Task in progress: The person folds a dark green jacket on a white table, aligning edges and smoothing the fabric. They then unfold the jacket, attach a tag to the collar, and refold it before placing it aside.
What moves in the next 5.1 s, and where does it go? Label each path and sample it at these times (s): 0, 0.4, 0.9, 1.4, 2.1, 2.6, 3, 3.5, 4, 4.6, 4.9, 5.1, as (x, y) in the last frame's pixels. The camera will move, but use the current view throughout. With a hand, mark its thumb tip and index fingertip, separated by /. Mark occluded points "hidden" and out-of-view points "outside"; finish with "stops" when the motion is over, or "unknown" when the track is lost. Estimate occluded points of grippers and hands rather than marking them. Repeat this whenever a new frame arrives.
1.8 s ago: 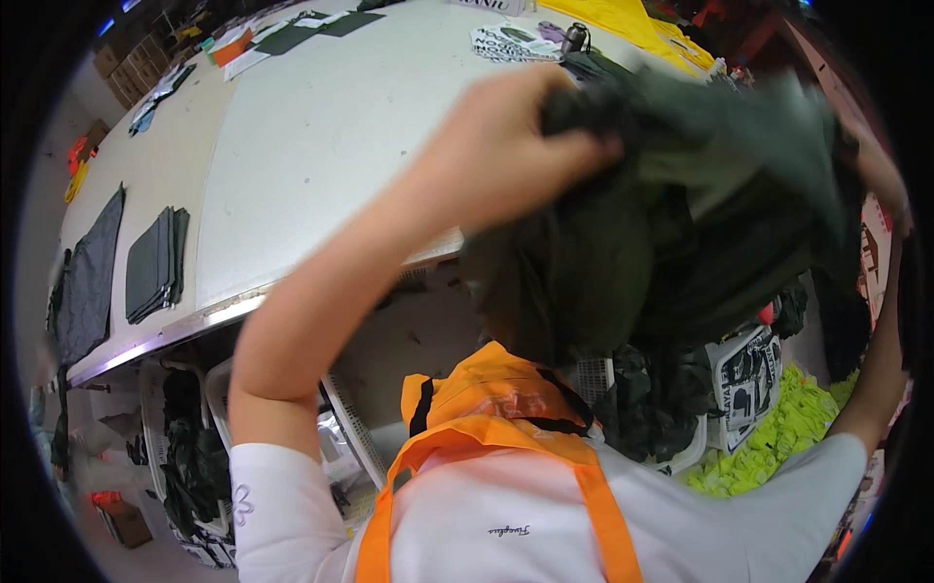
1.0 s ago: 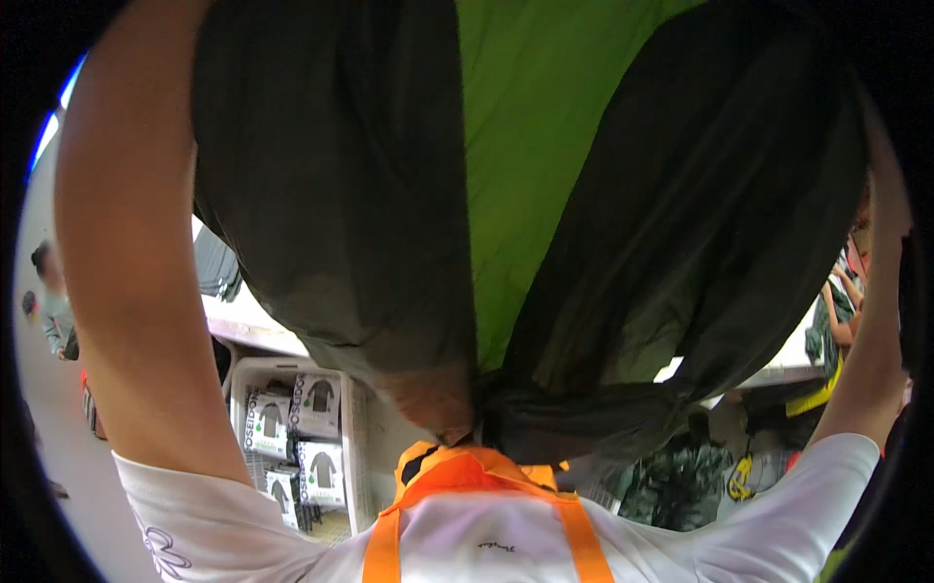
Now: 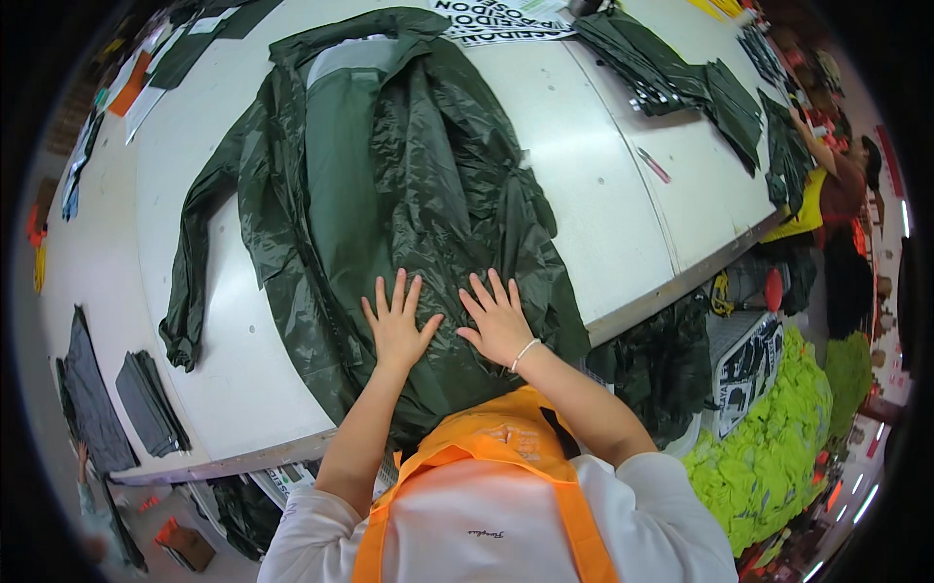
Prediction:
dark green jacket: (406, 226) (405, 218) (420, 214) (422, 198) (416, 218) (417, 211) (417, 208) (407, 208) (418, 203) (422, 197) (434, 196) (434, 183)
white tag on green fabric strip: hidden hidden (510, 171) (515, 181) (494, 207) (489, 209) (485, 205) (489, 201) (530, 161) (526, 166) (517, 149) (509, 151)
left hand: (438, 317)/(418, 279) (432, 305)/(414, 273) (487, 183)/(476, 177) (489, 196)/(479, 175) (480, 188)/(481, 188) (476, 191)/(479, 186) (467, 186)/(480, 182) (478, 185)/(481, 181) (497, 181)/(494, 171) (523, 175)/(521, 169) (506, 141)/(508, 131) (486, 152)/(484, 137)
right hand: (467, 323)/(468, 291) (510, 199)/(520, 185) (509, 197)/(505, 194) (523, 186)/(520, 174) (507, 220)/(505, 207) (498, 222)/(501, 205) (495, 221)/(498, 201) (496, 220)/(499, 198) (560, 169)/(550, 165) (525, 163)/(524, 158) stops

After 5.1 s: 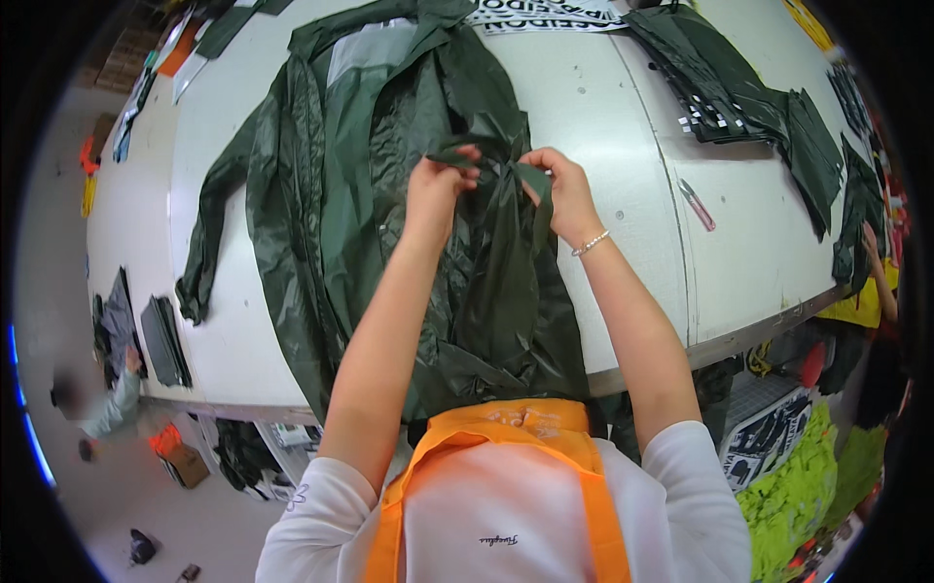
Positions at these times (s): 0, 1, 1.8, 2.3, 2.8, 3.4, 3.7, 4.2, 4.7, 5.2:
white tag on green fabric strip: (504, 168) (521, 168) (515, 165) (504, 165) (512, 174) (518, 160) (513, 167) (563, 166) (557, 221) (510, 257)
left hand: (473, 166)/(476, 148) (497, 182)/(492, 182) (492, 186)/(478, 185) (485, 183)/(478, 175) (486, 189)/(481, 183) (465, 161)/(462, 162) (467, 160)/(472, 167) (463, 186)/(447, 184) (544, 239)/(506, 155) (490, 236)/(481, 243)
right hand: (520, 176)/(521, 171) (588, 133)/(581, 137) (487, 198)/(489, 194) (503, 184)/(504, 172) (514, 193)/(521, 189) (524, 179)/(526, 171) (525, 175)/(536, 171) (643, 141)/(610, 164) (618, 149)/(625, 191) (524, 259)/(527, 226)

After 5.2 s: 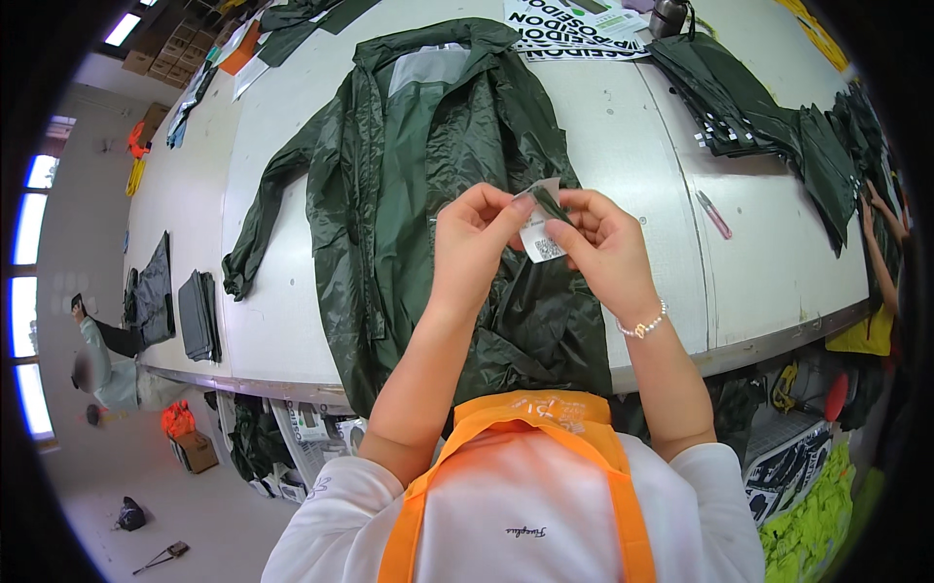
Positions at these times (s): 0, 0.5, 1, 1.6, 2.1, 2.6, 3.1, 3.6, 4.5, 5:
white tag on green fabric strip: (541, 223) (530, 280) (553, 295) (553, 306) (555, 298) (560, 253) (555, 339) (684, 402) (570, 500) (587, 420)
left hand: (526, 201)/(519, 210) (524, 251)/(510, 257) (545, 324)/(524, 217) (538, 341)/(469, 196) (536, 338)/(470, 194) (541, 310)/(519, 213) (503, 351)/(494, 319) (498, 373)/(483, 339) (547, 509)/(549, 508) (499, 466)/(508, 466)
right hand: (553, 224)/(557, 202) (561, 234)/(528, 225) (581, 227)/(558, 248) (590, 209)/(562, 238) (588, 197)/(560, 225) (569, 202)/(565, 216) (555, 337)/(567, 323) (692, 402)/(701, 400) (579, 504)/(569, 498) (592, 446)/(584, 431)

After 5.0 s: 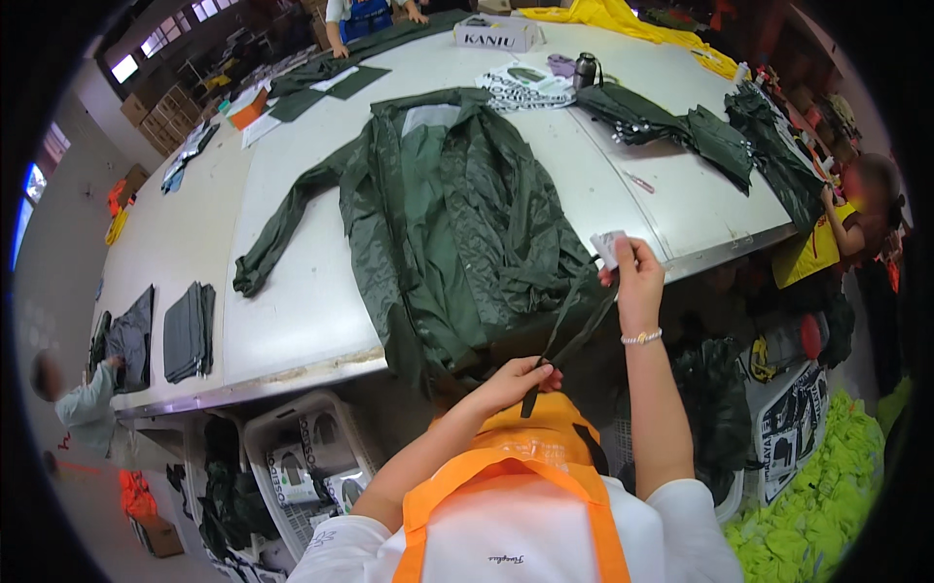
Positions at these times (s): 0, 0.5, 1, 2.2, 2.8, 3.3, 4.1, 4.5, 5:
dark green jacket: (452, 226) (452, 226) (452, 226) (452, 226) (452, 226) (452, 226) (452, 226) (452, 226) (421, 269)
white tag on green fabric strip: (607, 249) hidden hidden hidden hidden (678, 181) (671, 296) hidden hidden
left hand: (547, 366)/(553, 375) (403, 493)/(397, 495) (490, 370)/(489, 375) (597, 389)/(580, 395) (547, 364)/(534, 364) (561, 281)/(546, 250) (515, 286)/(500, 255) (456, 328)/(437, 314) (368, 342)/(352, 330)
right hand: (618, 241)/(608, 247) (622, 495)/(626, 498) (619, 321)/(618, 315) (615, 292)/(610, 291) (646, 314)/(644, 313) (677, 184)/(680, 179) (677, 296)/(670, 290) (629, 296)/(626, 298) (506, 378)/(508, 388)

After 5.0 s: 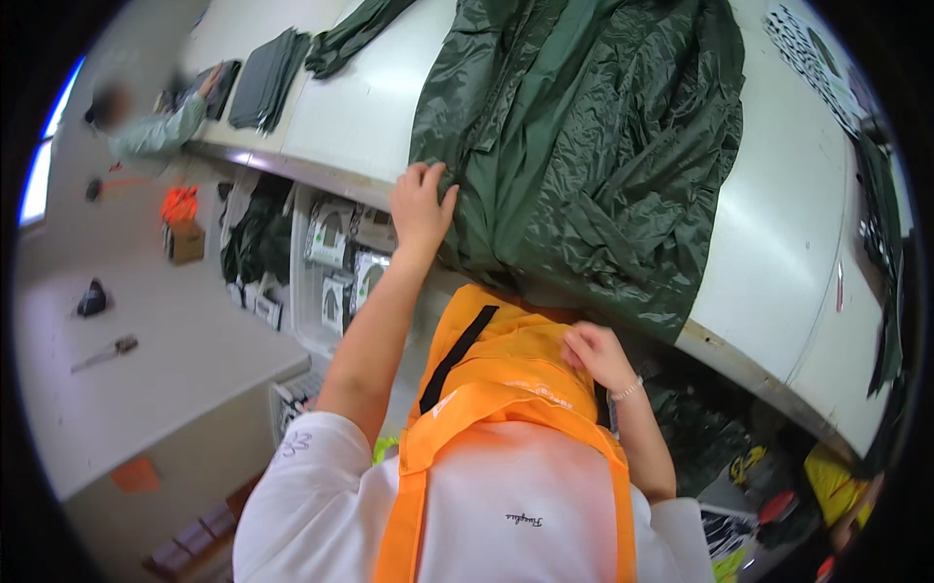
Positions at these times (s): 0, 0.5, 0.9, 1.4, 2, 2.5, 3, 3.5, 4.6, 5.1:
dark green jacket: (576, 124) (556, 97) (550, 81) (542, 83) (581, 105) (590, 120) (589, 126) (588, 132) (585, 133) (581, 140)
left hand: (453, 189)/(440, 167) (450, 171)/(447, 164) (409, 144)/(413, 150) (480, 151)/(508, 159) (499, 162)/(510, 167) (573, 194)/(579, 204) (571, 205)/(585, 225) (565, 215)/(585, 231) (557, 213)/(575, 229) (538, 214)/(548, 222)
right hand: (566, 338)/(560, 343) (492, 148)/(507, 144) (516, 119)/(520, 134) (501, 147)/(508, 157) (673, 234)/(670, 225) (567, 265)/(582, 258) (602, 242)/(606, 243) (604, 248)/(605, 258) (549, 266)/(560, 272) (557, 270)/(554, 271)

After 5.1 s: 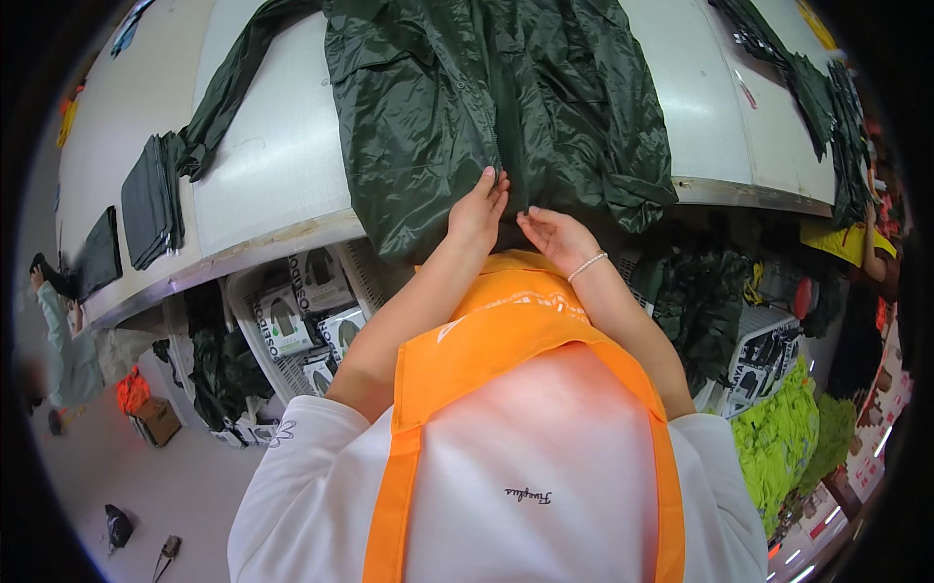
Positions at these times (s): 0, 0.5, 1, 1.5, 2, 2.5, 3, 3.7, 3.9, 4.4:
dark green jacket: (493, 85) (494, 89) (484, 77) (478, 74) (490, 93) (503, 100) (504, 98) (504, 101) (503, 101) (501, 94)
left hand: (488, 168)/(498, 172) (489, 179)/(497, 206) (489, 227)/(486, 243) (503, 250)/(504, 254) (519, 230)/(524, 238) (537, 208)/(545, 230) (527, 200)/(529, 226) (520, 204)/(523, 227) (512, 211)/(518, 214) (506, 233)/(502, 240)
right hand: (533, 205)/(530, 208) (511, 187)/(512, 188) (510, 208)/(516, 205) (523, 226)/(525, 221) (533, 204)/(535, 201) (539, 230)/(543, 229) (536, 229)/(534, 229) (534, 223)/(535, 226) (534, 221)/(535, 225) (530, 218)/(530, 222)

